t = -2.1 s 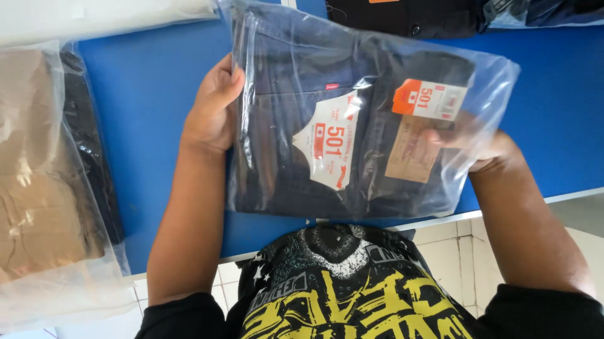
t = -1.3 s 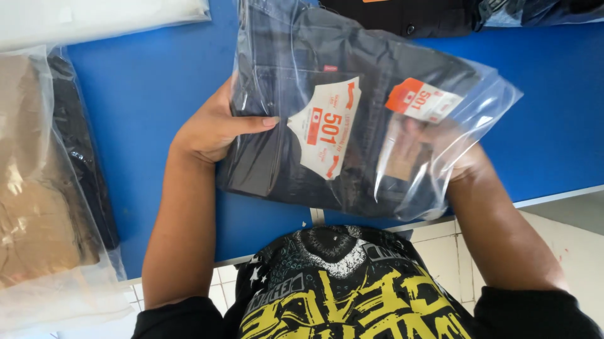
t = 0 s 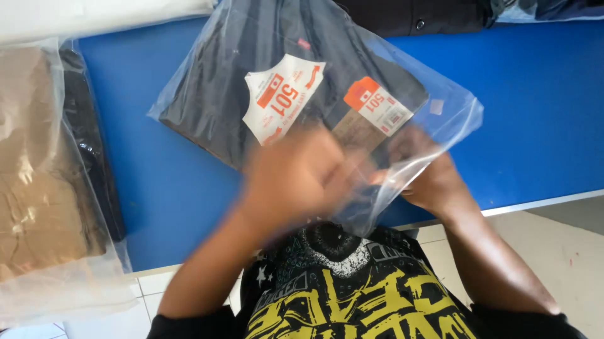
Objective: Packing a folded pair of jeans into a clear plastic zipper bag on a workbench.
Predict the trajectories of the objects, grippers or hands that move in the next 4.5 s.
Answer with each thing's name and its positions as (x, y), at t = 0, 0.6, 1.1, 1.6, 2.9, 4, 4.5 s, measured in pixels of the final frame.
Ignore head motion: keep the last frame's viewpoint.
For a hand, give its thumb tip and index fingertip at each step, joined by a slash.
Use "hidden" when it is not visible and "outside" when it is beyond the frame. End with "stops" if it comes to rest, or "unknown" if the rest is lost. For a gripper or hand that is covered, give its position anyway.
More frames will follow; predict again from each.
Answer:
folded dark jeans with 501 labels: (293, 94) (290, 98) (279, 90) (280, 91) (313, 128) (308, 134) (308, 139)
clear plastic zipper bag: (316, 102) (304, 103) (298, 96) (305, 98) (335, 128) (337, 129) (339, 134)
left hand: (362, 163)/(322, 162) (376, 229)/(369, 226) (388, 226)/(370, 228) (286, 32)/outside (284, 72)/(261, 36) (217, 22)/(219, 30) (218, 33)/(212, 24)
right hand: (378, 182)/(396, 155) (335, 182)/(304, 159) (351, 187)/(293, 151) (325, 106)/(336, 46) (357, 118)/(357, 63) (364, 120)/(356, 98) (353, 119)/(346, 91)

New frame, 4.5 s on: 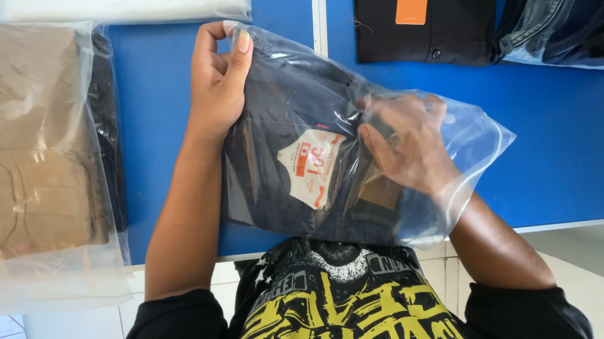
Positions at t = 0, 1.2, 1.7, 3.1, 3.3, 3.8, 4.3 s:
folded dark jeans with 501 labels: (319, 151) (318, 161) (318, 167) (324, 170) stops
clear plastic zipper bag: (349, 149) (348, 160) (347, 164) (355, 170) stops
left hand: (246, 45)/(240, 36) (256, 71)/(280, 52) (261, 71)/(276, 37) (274, 97)/(275, 86) (276, 97)/(275, 89) (270, 84)/(269, 80) (292, 100)/(290, 86)
right hand: (362, 136)/(358, 109) (333, 166)/(341, 109) (323, 161)/(335, 112) (313, 160)/(314, 123) (302, 169)/(304, 130) (305, 156)/(319, 124) (301, 168)/(313, 149)

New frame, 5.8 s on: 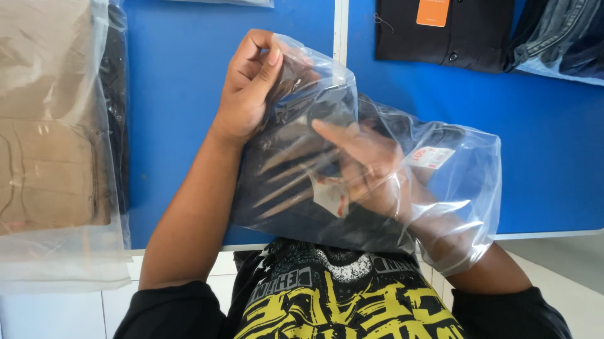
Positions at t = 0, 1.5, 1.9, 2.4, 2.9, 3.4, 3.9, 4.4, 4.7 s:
left hand: (278, 56)/(282, 52) (302, 87)/(312, 82) (283, 68)/(302, 73) (285, 72)/(305, 70) (284, 80)/(313, 95) (291, 88)/(315, 102) (293, 91)/(306, 106) (271, 49)/(305, 63) (270, 49)/(292, 71)
right hand: (346, 183)/(322, 124) (332, 152)/(331, 136) (320, 168)/(321, 127) (316, 161)/(334, 132) (316, 164)/(324, 124) (327, 157)/(318, 158) (300, 173)/(326, 118) (324, 128)/(327, 141) (332, 108)/(335, 95)

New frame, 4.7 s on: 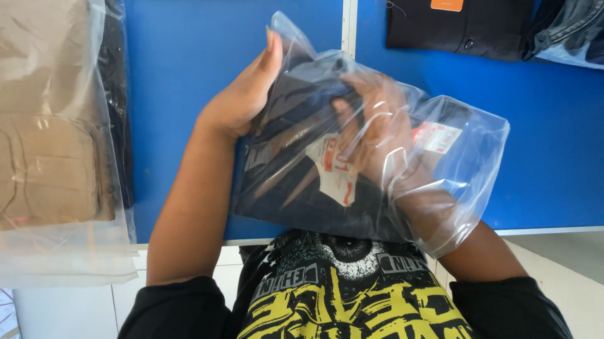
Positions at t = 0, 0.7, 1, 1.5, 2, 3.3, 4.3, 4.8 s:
folded dark jeans with 501 labels: (343, 155) (351, 154) (359, 158) (356, 154) (358, 154) (356, 161) (348, 146) (348, 145)
clear plastic zipper bag: (368, 153) (376, 151) (385, 156) (379, 152) (383, 151) (381, 158) (370, 145) (369, 144)
left hand: (272, 40)/(296, 64) (320, 115)/(326, 84) (337, 124)/(345, 101) (329, 102)/(333, 73) (329, 77)/(329, 85) (328, 121)/(335, 83) (313, 75)/(315, 48) (317, 84)/(313, 60)
right hand: (337, 101)/(340, 87) (338, 110)/(352, 69) (349, 108)/(359, 77) (341, 129)/(362, 79) (339, 115)/(348, 53) (334, 116)/(336, 115) (356, 140)/(363, 96) (315, 156)/(327, 90)

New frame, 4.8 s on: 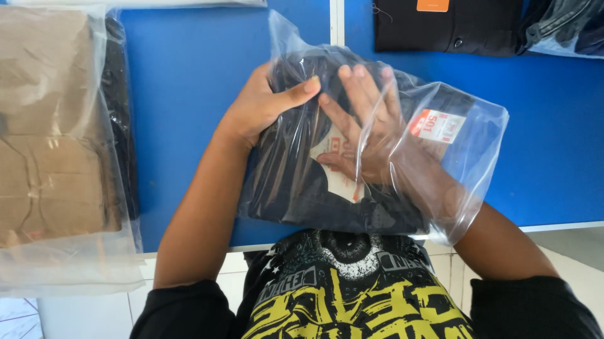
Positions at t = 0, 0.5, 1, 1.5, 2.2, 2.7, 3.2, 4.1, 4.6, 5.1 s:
folded dark jeans with 501 labels: (349, 147) (350, 149) (355, 148) (350, 146) (349, 141) (321, 133) (285, 128) (293, 129) (290, 125) (283, 113)
clear plastic zipper bag: (370, 145) (374, 146) (381, 147) (377, 148) (378, 142) (344, 131) (314, 130) (326, 126) (318, 122) (318, 111)
left hand: (314, 89)/(311, 66) (303, 73)/(288, 52) (336, 115)/(333, 75) (327, 94)/(315, 47) (328, 103)/(307, 56) (417, 220)/(426, 159) (408, 218)/(440, 190) (295, 126)/(275, 70) (303, 129)/(276, 71) (288, 25)/(270, 22)
right hand: (318, 159)/(326, 94) (321, 153)/(323, 87) (371, 184)/(360, 139) (382, 189)/(368, 155) (410, 176)/(417, 140) (370, 171)/(365, 122) (332, 152)/(330, 106) (480, 180)/(428, 190) (412, 203)/(426, 212) (288, 92)/(311, 43)

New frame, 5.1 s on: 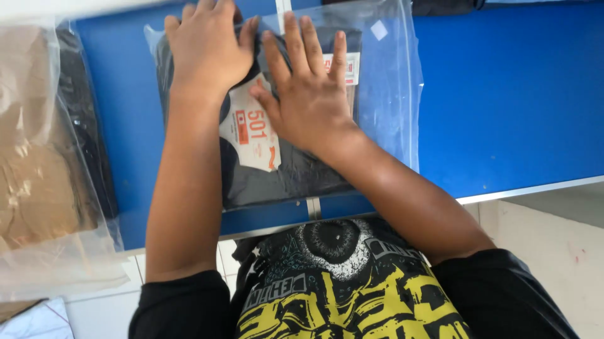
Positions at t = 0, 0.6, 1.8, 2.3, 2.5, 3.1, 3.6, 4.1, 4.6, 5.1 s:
folded dark jeans with 501 labels: (262, 111) (270, 124) stops
left hand: (252, 21)/(233, 22) (239, 21)/(226, 40) (367, 149)/(346, 66) (358, 149)/(341, 71) (359, 126)/(344, 55) outside outside outside outside outside
right hand: (258, 90)/(276, 37) (294, 93)/(300, 46) (349, 74)/(346, 24) (406, 155)/(421, 120) (407, 152)/(421, 115) (412, 147)/(421, 111) (416, 12)/(419, 19) outside outside (425, 6)/(424, 12)

